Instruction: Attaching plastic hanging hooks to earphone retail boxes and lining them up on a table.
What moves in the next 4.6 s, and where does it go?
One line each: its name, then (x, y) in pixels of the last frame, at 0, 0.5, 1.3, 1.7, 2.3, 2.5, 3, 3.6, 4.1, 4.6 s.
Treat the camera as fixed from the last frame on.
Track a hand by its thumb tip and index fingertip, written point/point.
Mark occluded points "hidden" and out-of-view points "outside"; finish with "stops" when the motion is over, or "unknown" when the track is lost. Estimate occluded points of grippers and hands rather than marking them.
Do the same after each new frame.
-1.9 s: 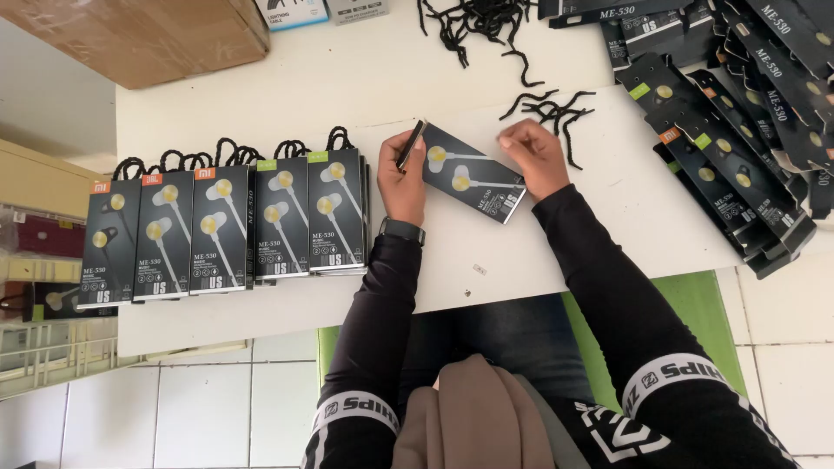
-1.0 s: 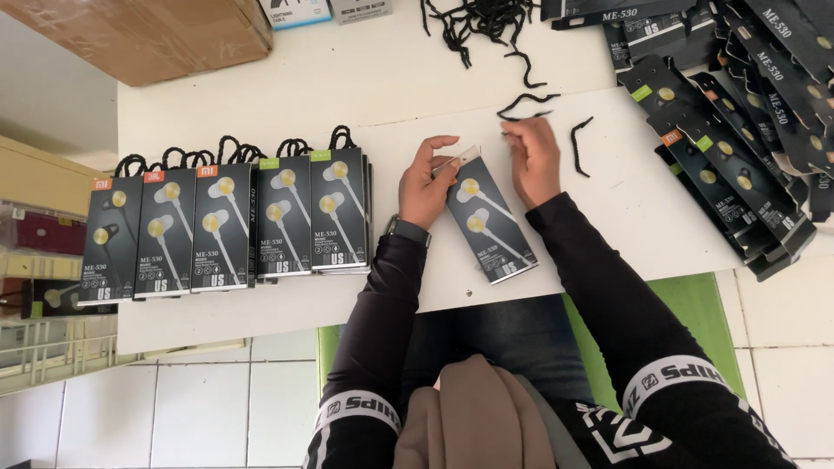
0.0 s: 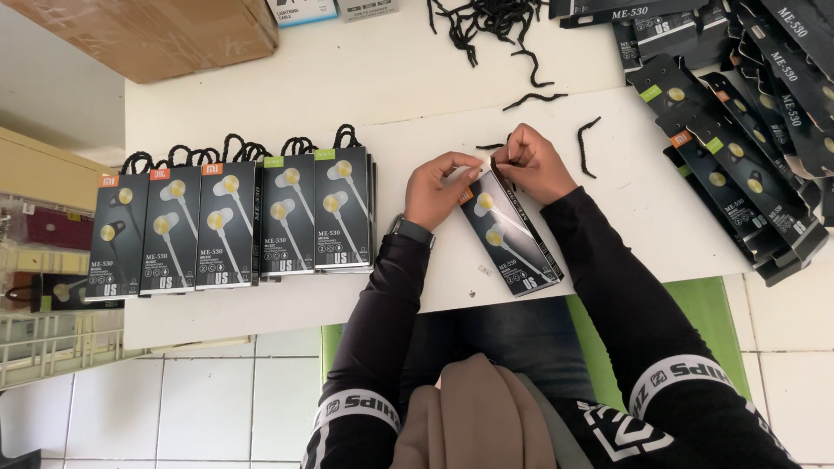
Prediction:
black earphone box with orange logo: (509, 232) (522, 229) (515, 225) (507, 209) (500, 193) (503, 205) (507, 217) (514, 223) stops
short black hanging cord: (494, 162) (492, 160) (489, 157) (489, 139) (461, 134) (475, 142) (486, 153) (494, 160) stops
left hand: (478, 170)/(481, 164) (485, 177)/(484, 164) (466, 161)/(464, 162) (452, 152)/(457, 135) (440, 145)/(450, 135) (452, 153)/(459, 143) (466, 159)/(474, 154) (478, 164)/(479, 154) stops
right hand: (495, 168)/(510, 157) (495, 167)/(514, 159) (491, 169)/(486, 145) (511, 146)/(514, 134) (495, 156)/(489, 138) (481, 168)/(480, 141) (496, 156)/(496, 144) (493, 154)/(510, 151) (492, 157)/(503, 147) (491, 166)/(510, 151)

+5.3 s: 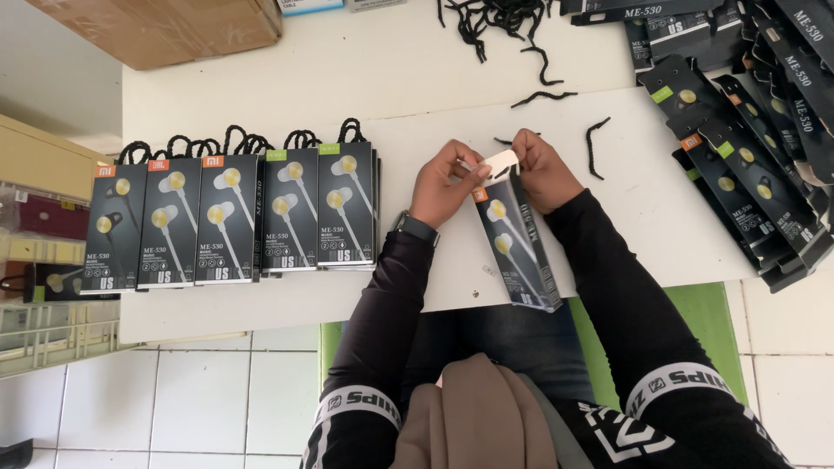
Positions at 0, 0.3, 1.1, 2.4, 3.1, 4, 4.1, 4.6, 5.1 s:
black earphone box with orange logo: (516, 240) (525, 228) (522, 226) (533, 221) (522, 215) (485, 207) (485, 208) (485, 212) (488, 226)
short black hanging cord: (502, 171) (490, 167) (497, 162) (500, 155) (494, 151) (486, 136) (486, 136) (486, 144) (498, 142)
left hand: (489, 169)/(475, 167) (480, 166)/(477, 166) (485, 164)/(483, 162) (501, 181)/(468, 126) (497, 180)/(468, 131) (479, 155)/(440, 137) (478, 154)/(449, 141) (481, 157)/(468, 151) (493, 176)/(479, 162)
right hand: (502, 178)/(521, 160) (492, 172)/(505, 155) (495, 184)/(493, 145) (504, 160)/(519, 129) (502, 150)/(526, 129) (490, 172)/(506, 151) (490, 172)/(506, 150) (501, 159)/(508, 134) (501, 149)/(515, 156)

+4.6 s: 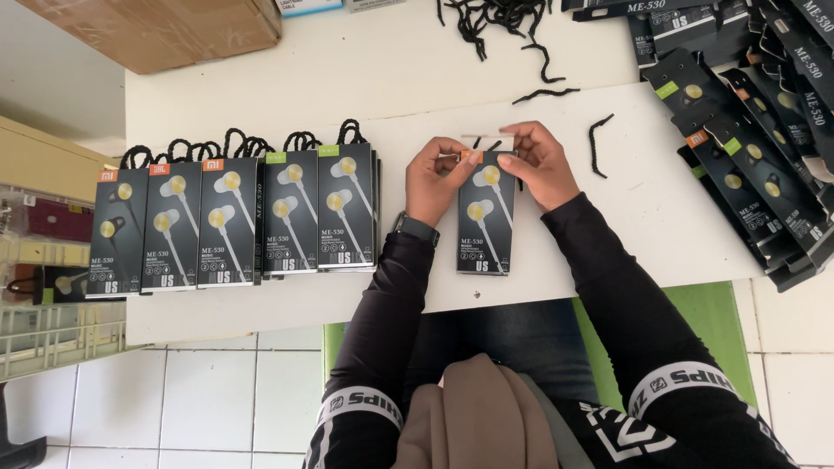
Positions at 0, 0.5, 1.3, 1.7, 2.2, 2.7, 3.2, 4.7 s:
black earphone box with orange logo: (486, 212) (489, 227) (490, 226) (491, 227) (491, 221) (493, 226) (498, 239) (473, 215)
short black hanging cord: (486, 143) (498, 141) (495, 142) (497, 142) (490, 138) (489, 146) (473, 155) (464, 141)
left hand: (482, 157)/(469, 151) (494, 176)/(480, 162) (493, 172)/(477, 161) (497, 181)/(468, 158) (489, 168)/(475, 149) (488, 164)/(475, 165) (475, 157)/(464, 141) (459, 162)/(463, 121)
right hand: (502, 159)/(509, 133) (502, 148)/(516, 155) (500, 162)/(503, 156) (498, 161)/(505, 154) (499, 158)/(499, 149) (491, 181)/(496, 167) (487, 197)/(486, 179) (476, 212)/(478, 153)

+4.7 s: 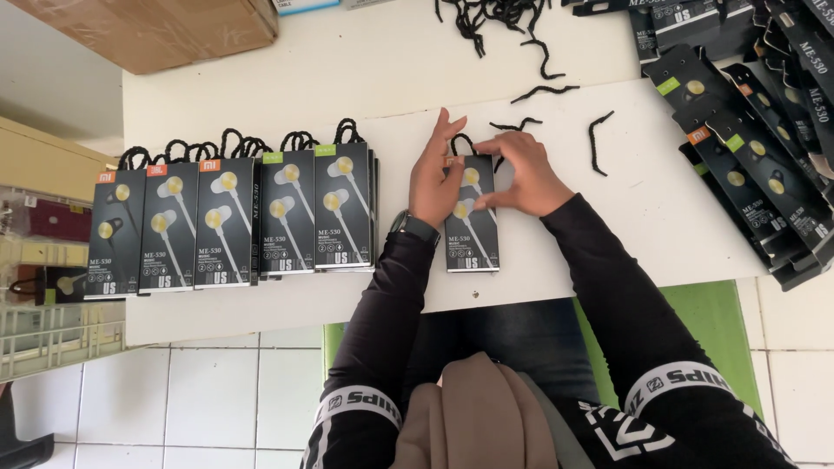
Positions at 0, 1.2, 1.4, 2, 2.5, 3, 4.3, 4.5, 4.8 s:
black earphone box with orange logo: (470, 214) (465, 214) (466, 216) (474, 214) (465, 214) (466, 210) (467, 194) stops
short black hanging cord: (461, 139) (471, 140) (474, 137) (476, 143) (476, 146) (475, 141) (470, 114) stops
left hand: (456, 160)/(460, 119) (452, 153)/(455, 121) (451, 153)/(455, 125) (505, 226)/(456, 148) (497, 265)/(426, 195) (494, 263)/(430, 189) (499, 244)/(452, 180) (489, 236)/(454, 183) (486, 237)/(458, 182)
right hand: (474, 210)/(476, 151) (458, 205)/(456, 154) (459, 206)/(463, 147) (466, 199)/(468, 160) (448, 238)/(464, 155) (451, 173)/(476, 147) (493, 126)/(505, 119) (456, 197)/(487, 125) (452, 194)/(488, 140)

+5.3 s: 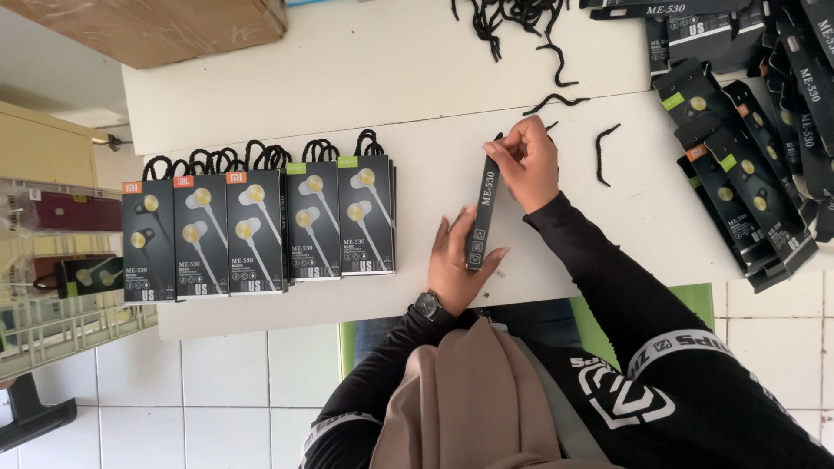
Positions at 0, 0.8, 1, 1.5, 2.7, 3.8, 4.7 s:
short black hanging cord: (499, 138) (469, 133) (469, 134) (470, 133) (491, 129) (479, 129) (455, 141)
left hand: (506, 251)/(472, 205) (506, 253)/(449, 196) (504, 252)/(454, 195) (504, 251)/(459, 195) (500, 249)/(470, 200) (471, 246)/(468, 204) (508, 262)/(463, 198)
right hand: (489, 141)/(511, 142) (454, 216)/(471, 152) (458, 181)/(479, 147) (467, 209)/(488, 148) (493, 209)/(514, 157) (479, 137)/(501, 138) (466, 199)/(486, 149)

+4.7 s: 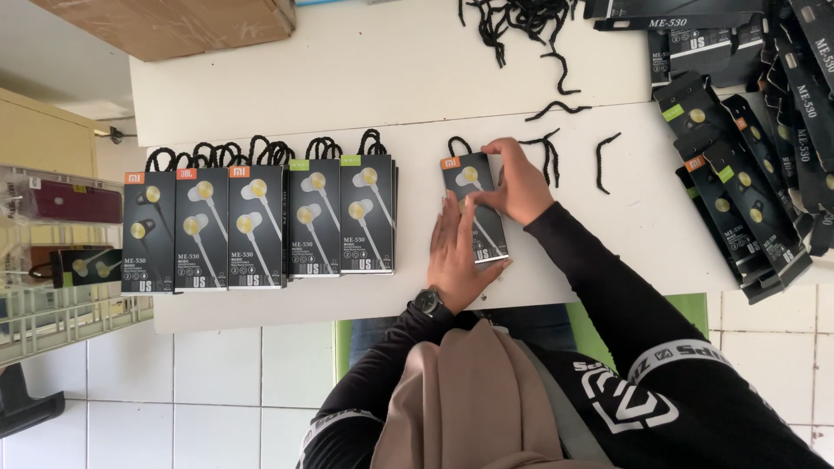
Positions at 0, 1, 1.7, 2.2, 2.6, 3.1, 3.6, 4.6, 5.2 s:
black earphone box with orange logo: (474, 208) (481, 211) (483, 211) (488, 208) (450, 215) (344, 220) (322, 216) (311, 221) (309, 221)
short black hanging cord: (459, 142) (461, 144) (466, 142) (473, 141) (430, 130) (313, 147) (297, 146) (311, 143) (311, 143)
left hand: (507, 264)/(466, 198) (507, 266)/(483, 203) (506, 268)/(487, 209) (505, 272)/(503, 232) (469, 288)/(468, 263) (349, 293)/(343, 271) (317, 289)/(308, 269) (362, 284)/(346, 262) (519, 238)/(517, 191)
right hand: (468, 200)/(489, 152) (474, 155)/(475, 153) (469, 158)/(475, 143) (478, 156)/(489, 153) (432, 151)/(449, 149) (315, 172)/(324, 161) (298, 176)/(304, 164) (360, 200)/(360, 176) (508, 217)/(515, 197)

